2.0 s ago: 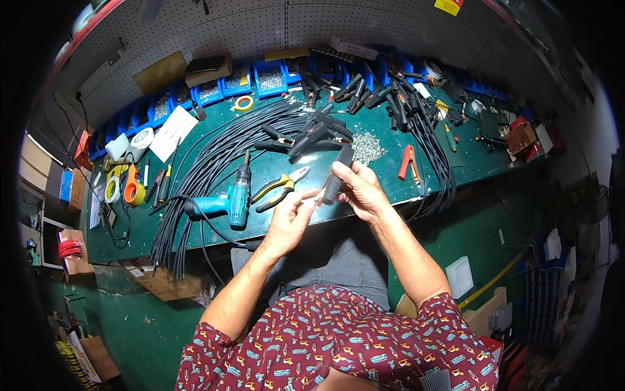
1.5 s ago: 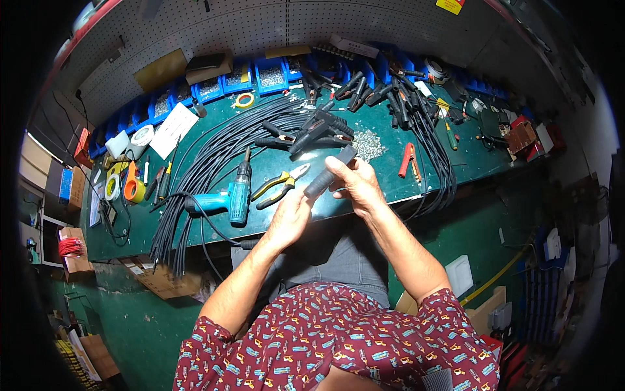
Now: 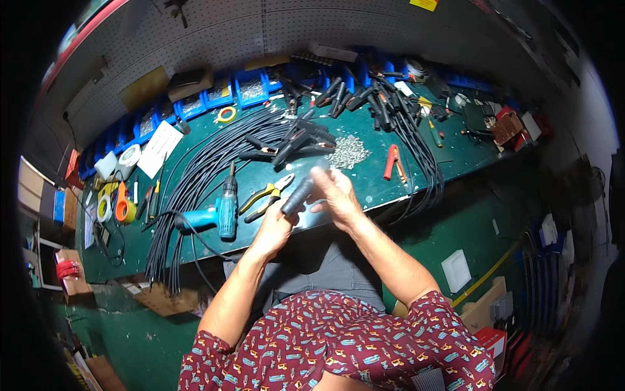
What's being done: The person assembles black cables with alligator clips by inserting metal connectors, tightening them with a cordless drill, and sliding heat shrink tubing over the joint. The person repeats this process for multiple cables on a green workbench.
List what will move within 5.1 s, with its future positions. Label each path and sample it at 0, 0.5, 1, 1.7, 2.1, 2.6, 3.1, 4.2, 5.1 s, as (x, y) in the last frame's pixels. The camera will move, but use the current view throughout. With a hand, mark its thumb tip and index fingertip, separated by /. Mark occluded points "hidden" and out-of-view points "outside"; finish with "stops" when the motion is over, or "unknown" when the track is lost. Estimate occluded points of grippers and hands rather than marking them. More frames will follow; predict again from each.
black and copper alligator clamp: (304, 190) (289, 175) (295, 176) (308, 181) (308, 180) (308, 178) (314, 178) stops
left hand: (298, 211)/(303, 209) (287, 195)/(291, 207) (292, 198)/(297, 205) (301, 201)/(306, 203) (302, 200)/(308, 203) (305, 199)/(308, 205) (301, 204)/(309, 200) (304, 198)/(310, 193) (308, 200)/(316, 200)
right hand: (320, 169)/(312, 176) (353, 170)/(354, 164) (343, 173)/(344, 172) (311, 195)/(306, 196) (312, 195)/(307, 194) (311, 194)/(307, 197) (313, 188)/(307, 194) (319, 191)/(310, 194) (323, 190)/(312, 196)

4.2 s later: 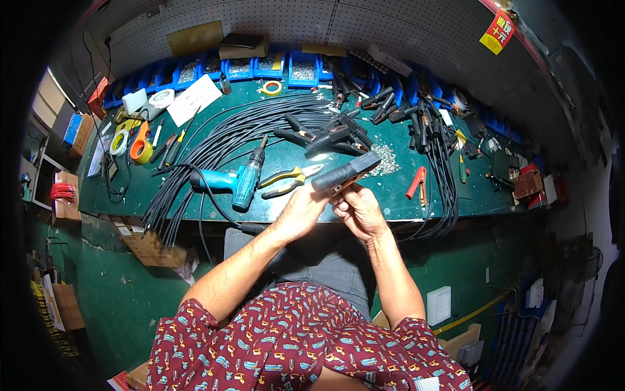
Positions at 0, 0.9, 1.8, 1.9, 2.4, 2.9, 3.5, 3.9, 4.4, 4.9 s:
black and copper alligator clamp: (348, 173) (350, 177) (352, 175) (353, 176) (355, 177) (350, 173) (347, 172) (347, 173) (338, 155) (328, 152)
left hand: (332, 190)/(338, 188) (338, 194)/(343, 196) (339, 194)/(345, 193) (338, 194)/(344, 194) (343, 198)/(345, 201) (339, 196)/(345, 188) (335, 196)/(341, 196) (336, 196)/(342, 198) (329, 185)/(332, 203) (323, 184)/(325, 205)
right hand: (348, 188)/(337, 188) (354, 189)/(340, 191) (355, 189)/(343, 194) (356, 187)/(345, 190) (355, 187)/(345, 195) (354, 191)/(342, 192) (350, 191)/(343, 191) (360, 187)/(345, 189) (349, 183)/(343, 183) (337, 181)/(332, 182)

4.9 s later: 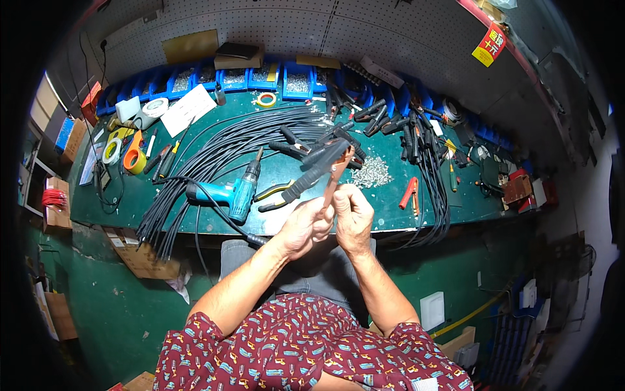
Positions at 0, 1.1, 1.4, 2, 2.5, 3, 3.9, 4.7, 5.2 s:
black and copper alligator clamp: (327, 166) (349, 179) (350, 185) (357, 210) (368, 211) (372, 207) (360, 203) (350, 210) (362, 204)
black cable: hidden (243, 234) (245, 235) (241, 235) (319, 241) (315, 241) (322, 245) (319, 253) (311, 248)
left hand: (322, 198)/(324, 218) (340, 203)/(348, 209) (342, 208)/(345, 207) (340, 224)/(338, 225) (337, 174)/(340, 170) (342, 175)/(337, 172) (351, 218)/(352, 213) (350, 219)/(347, 211) (278, 203)/(280, 187)
right hand: (336, 195)/(331, 195) (354, 202)/(345, 202) (352, 207)/(346, 200) (351, 222)/(348, 217) (361, 225)/(359, 219) (365, 223)/(359, 216) (357, 222)/(357, 221) (354, 223)/(349, 222) (359, 218)/(350, 213)

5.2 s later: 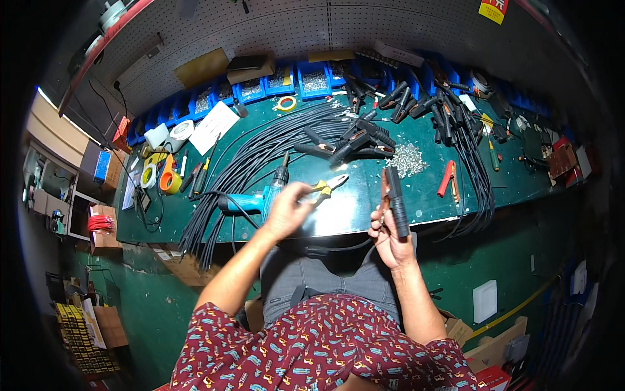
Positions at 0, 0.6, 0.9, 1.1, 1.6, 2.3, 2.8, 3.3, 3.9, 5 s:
black and copper alligator clamp: (393, 197) (416, 184) (411, 184) (412, 188) (403, 191) (397, 197) (379, 243) (382, 234) (389, 208) (440, 164)
teal cordless drill: (260, 199) (271, 197) (250, 184) (274, 213) (289, 220) (288, 222) (285, 234) (287, 236) (289, 233) (272, 188)
black cable: (344, 248) (349, 246) (345, 245) (345, 247) (346, 251) (344, 255) (330, 253) (340, 258) (344, 261) (354, 240)
left hand: (308, 206)/(309, 189) (257, 208)/(262, 181) (262, 204)/(259, 186) (285, 232)/(290, 224) (299, 240)/(308, 235) (294, 239)/(302, 247) (279, 242)/(296, 258) (284, 258)/(296, 262) (294, 254)/(302, 258) (269, 206)/(266, 184)
right hand: (390, 213)/(381, 208) (407, 204)/(394, 197) (406, 206)/(392, 195) (403, 208)/(390, 197) (398, 212)/(383, 203) (393, 219)/(376, 207) (378, 249)/(361, 231) (387, 248)/(371, 236) (388, 228)/(381, 220) (434, 187)/(423, 166)

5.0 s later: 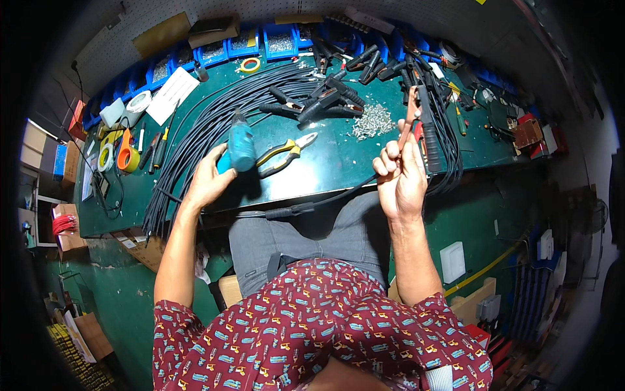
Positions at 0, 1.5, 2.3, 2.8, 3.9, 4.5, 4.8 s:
black and copper alligator clamp: (419, 120) (426, 152) (387, 147) (378, 150) (375, 165) (375, 169) (372, 163)
yellow and black pliers: (287, 151) (292, 144) (336, 190) (332, 183) (325, 193) (321, 194) (321, 188)
black cable: (332, 198) (334, 206) (315, 173) (311, 168) (308, 171) stops
left hand: (234, 171)/(230, 148) (286, 160)/(279, 152) (336, 225)/(346, 198) (333, 220)/(340, 186) (331, 235)/(341, 195) (325, 231)/(332, 208) (323, 220)/(331, 197)
right hand: (413, 142)/(401, 122) (444, 145)/(410, 147) (412, 132)/(388, 139) (401, 137)/(376, 141) (372, 166)/(371, 145) (368, 174)/(367, 149) (384, 153)/(370, 150)

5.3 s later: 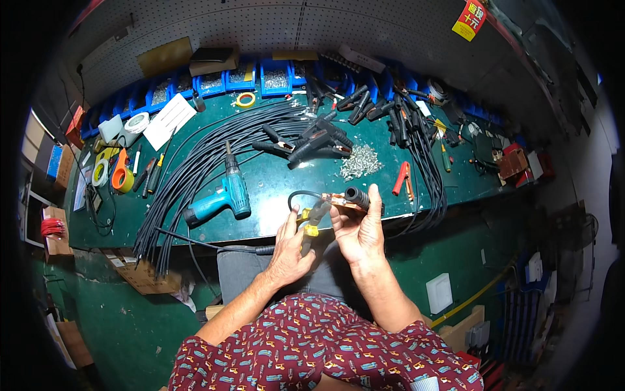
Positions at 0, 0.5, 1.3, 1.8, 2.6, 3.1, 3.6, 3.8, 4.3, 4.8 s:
black and copper alligator clamp: (353, 200) (352, 205) (358, 214) (354, 215) (419, 198) (466, 209) (446, 208) (472, 214) (502, 218) (438, 218)
yellow and black pliers: (309, 222) (307, 227) (308, 235) (307, 235) (283, 188) (275, 193) stops
black cable: (290, 203) (289, 208) (298, 212) (295, 212) (315, 226) (324, 239) (343, 226) (349, 227) (379, 236) (252, 257)
black ribbed clamp handle sleeve: (265, 250) (265, 250) (265, 250) (265, 250) (265, 250) (290, 244) (315, 239) (320, 242) (354, 244) (406, 222)
left hand: (308, 252)/(309, 220) (308, 252)/(307, 225) (311, 271)/(324, 237) (310, 262)/(317, 248) (284, 210)/(281, 197) (275, 253)/(276, 239) (308, 251)/(303, 236) (311, 250)/(313, 237) (342, 261)/(345, 257) (386, 242)/(391, 227)
right hand: (375, 187)/(352, 194) (372, 191)/(351, 199) (348, 219)/(352, 196) (351, 218)/(349, 198) (445, 181)/(421, 179) (489, 197)/(456, 187) (466, 194)/(452, 185) (497, 202)/(474, 189) (522, 206)/(510, 191) (455, 201)/(456, 186)

